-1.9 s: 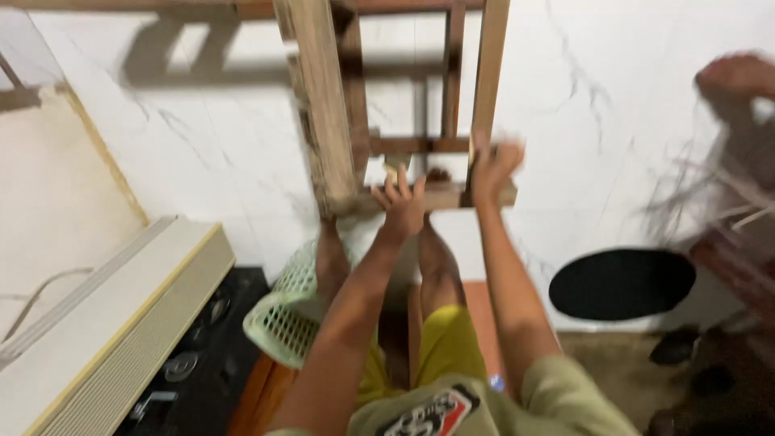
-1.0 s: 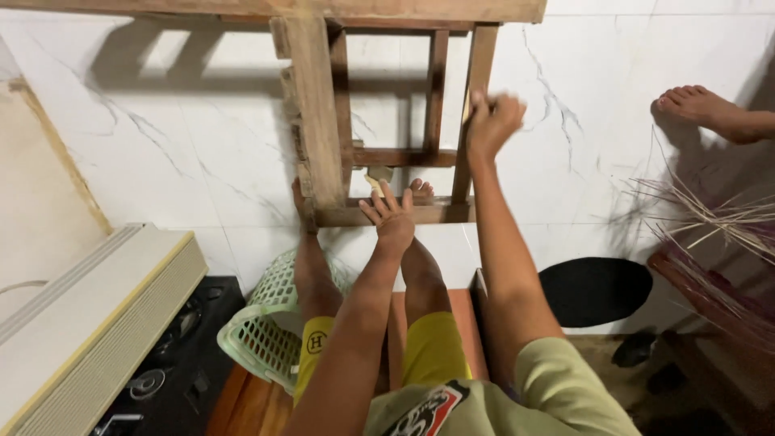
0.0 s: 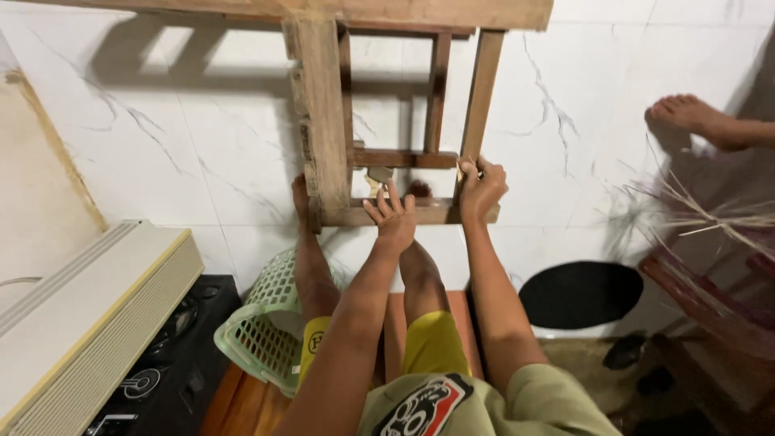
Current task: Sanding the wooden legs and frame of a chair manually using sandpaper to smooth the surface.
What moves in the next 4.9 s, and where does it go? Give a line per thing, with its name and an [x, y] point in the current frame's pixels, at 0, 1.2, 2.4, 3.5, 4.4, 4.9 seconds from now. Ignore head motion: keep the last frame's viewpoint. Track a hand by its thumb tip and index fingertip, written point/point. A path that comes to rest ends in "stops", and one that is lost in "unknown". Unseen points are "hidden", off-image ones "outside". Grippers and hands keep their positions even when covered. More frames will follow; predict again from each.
piece of sandpaper: [463, 171] [458, 189] [461, 195] [477, 180] [486, 70] [487, 80]
left hand: [407, 219]/[410, 207] [405, 227]/[409, 205] [402, 232]/[412, 200] [401, 242]/[414, 218] [398, 241]/[411, 217] [414, 202]/[414, 212]
right hand: [462, 163]/[478, 162] [459, 179]/[469, 179] [455, 186]/[471, 183] [471, 176]/[481, 172] [500, 56]/[508, 58] [498, 70]/[503, 71]

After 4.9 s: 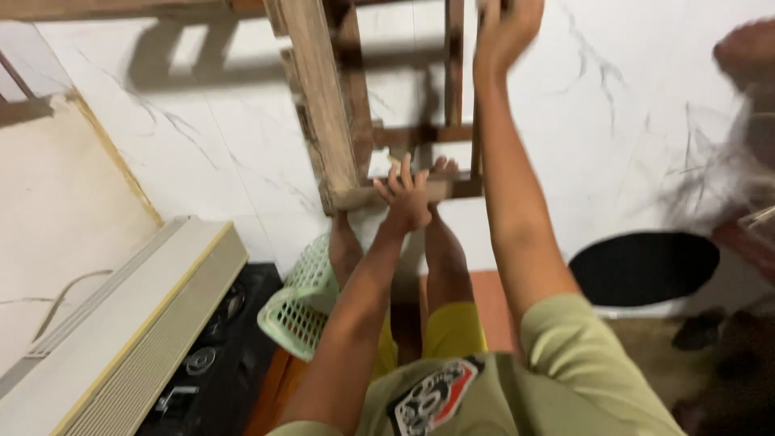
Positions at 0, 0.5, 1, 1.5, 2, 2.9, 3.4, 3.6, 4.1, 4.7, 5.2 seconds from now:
wooden chair: [333, 85] [339, 89] [340, 89] [348, 94] [350, 97] [347, 92] [341, 89] [342, 92] [343, 88] [344, 86] [354, 89]
piece of sandpaper: [487, 10] [494, 16] [501, 26] [495, 43] [499, 64] [491, 131] [487, 144] [493, 32] [503, 34] hidden hidden
left hand: [422, 165]/[423, 176] [416, 214]/[428, 183] [418, 213]/[428, 185] [422, 208]/[430, 182] [424, 205]/[430, 183] [424, 212]/[436, 184] [420, 208]/[427, 183] [419, 212]/[428, 181] [420, 212]/[428, 184] [424, 210]/[433, 182] [425, 211]/[433, 188]
right hand: outside [503, 20]/[511, 4] [497, 27]/[505, 23] [505, 37]/[513, 39] [483, 63]/[501, 63] [496, 120]/[504, 126] [491, 142]/[490, 142] [508, 16]/[505, 21] [497, 42]/[502, 42] [497, 7]/outside [484, 28]/outside

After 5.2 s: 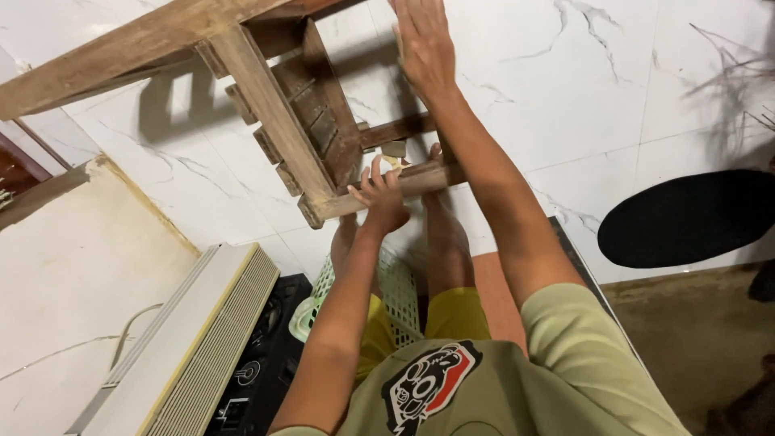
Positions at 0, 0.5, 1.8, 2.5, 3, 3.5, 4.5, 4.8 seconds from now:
wooden chair: [297, 109] [298, 108] [286, 110] [280, 114] [293, 99] [305, 14] [316, 73] [288, 82]
piece of sandpaper: hidden hidden [454, 146] [383, 226] [390, 246] [416, 156] [429, 207] [396, 207]
left hand: [394, 211]/[398, 187] [400, 211]/[397, 186] [295, 78]/[270, 27] [249, 37]/outside [262, 122]/[239, 73] [267, 85]/[231, 27] [342, 187]/[318, 184] [314, 182]/[306, 188]
right hand: [398, 21]/outside outside [454, 137]/[452, 131] [390, 218]/[393, 220] [398, 225]/[402, 228] [418, 141]/[419, 142] [430, 193]/[449, 169] [397, 177]/[421, 173]

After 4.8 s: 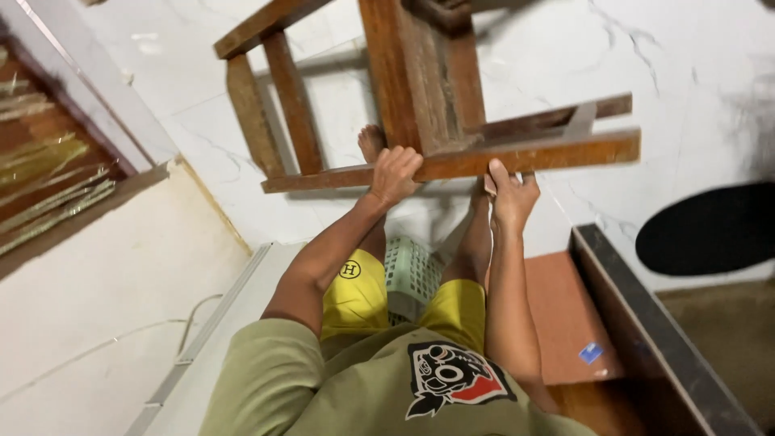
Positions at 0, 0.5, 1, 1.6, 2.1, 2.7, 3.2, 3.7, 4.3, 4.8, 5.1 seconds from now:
wooden chair: [412, 82] [389, 43] [398, 31] [395, 32] [365, 27] [381, 37] [410, 55] [389, 59] [386, 64] [387, 69] [365, 39]
piece of sandpaper: [489, 188] [449, 164] [456, 154] [485, 163] [465, 145] [466, 146] [434, 170] [388, 105] [373, 40] [362, 33] [371, 43]
left hand: [423, 164]/[415, 170] [383, 134]/[384, 135] [398, 132]/[400, 120] [392, 138]/[392, 111] [290, 170]/[284, 163] [341, 135]/[353, 145] [351, 128]/[334, 126] [346, 143]/[343, 130] [372, 148]/[368, 121] [354, 144]/[367, 131] [320, 165]/[317, 148]
right hand: [495, 161]/[511, 160] [447, 145]/[467, 147] [453, 137]/[469, 135] [478, 136]/[503, 139] [472, 125]/[475, 139] [465, 128]/[476, 140] [444, 145]/[438, 155] [381, 104]/[387, 93] [377, 36]/[376, 15] [364, 28]/[363, 19] [365, 43]/[374, 29]

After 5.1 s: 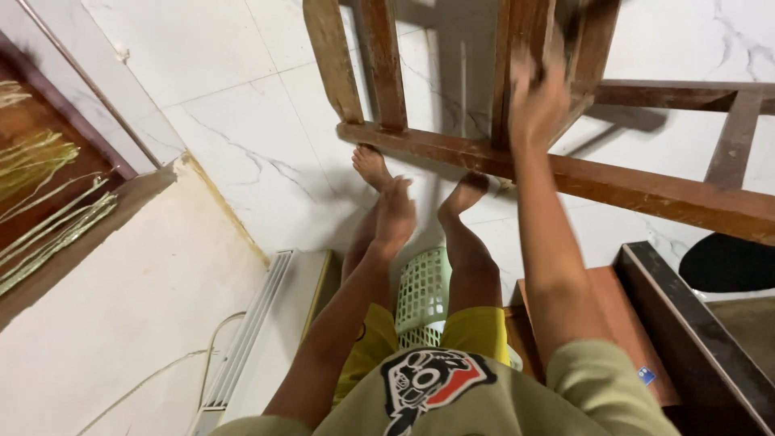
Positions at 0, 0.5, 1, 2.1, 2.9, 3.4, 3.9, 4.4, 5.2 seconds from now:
wooden chair: [523, 61] [514, 54] [531, 56] [534, 33] [608, 95] [616, 110] [617, 100] [596, 102] [572, 96]
piece of sandpaper: [533, 67] outside hidden [516, 57] [625, 107] [619, 128] [605, 137] [651, 69] [604, 157]
left hand: [409, 202]/[409, 183] [474, 173]/[478, 141] [459, 177]/[465, 141] [367, 135]/[377, 137] [260, 173]/[278, 158] [315, 153]/[285, 138] [380, 171]/[373, 171] [537, 208]/[475, 201] [526, 215]/[489, 195]
right hand: [523, 66]/[542, 49] outside outside [518, 58]/[554, 31] [610, 100]/[650, 84] [623, 123]/[628, 119] [581, 164]/[598, 144] [612, 100]/[642, 66] [580, 188]/[593, 157]

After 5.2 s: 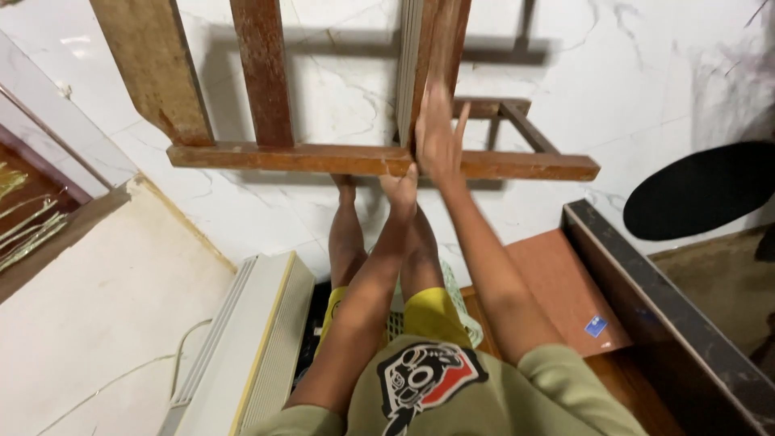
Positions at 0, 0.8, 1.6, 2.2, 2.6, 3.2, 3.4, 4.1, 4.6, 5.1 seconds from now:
wooden chair: [430, 48] [436, 47] [435, 32] [434, 55] [432, 50] [433, 55] [430, 53] [437, 46] [438, 44] [436, 50]
piece of sandpaper: [434, 87] [440, 117] [453, 117] [439, 129] [439, 125] [436, 135] [433, 133] [436, 130] [436, 107] [435, 117]
left hand: [418, 162]/[386, 151] [425, 178]/[403, 171] [417, 170]/[401, 138] [420, 169]/[401, 138] [418, 169]/[401, 142] [420, 174]/[406, 148] stops
right hand: [421, 117]/[427, 89] [432, 131]/[452, 112] [446, 111]/[452, 104] [431, 126]/[460, 103] [422, 136]/[445, 121] [428, 133]/[443, 125] [430, 142]/[441, 131] [434, 128]/[444, 122] [426, 115]/[443, 115] [425, 123]/[439, 121]

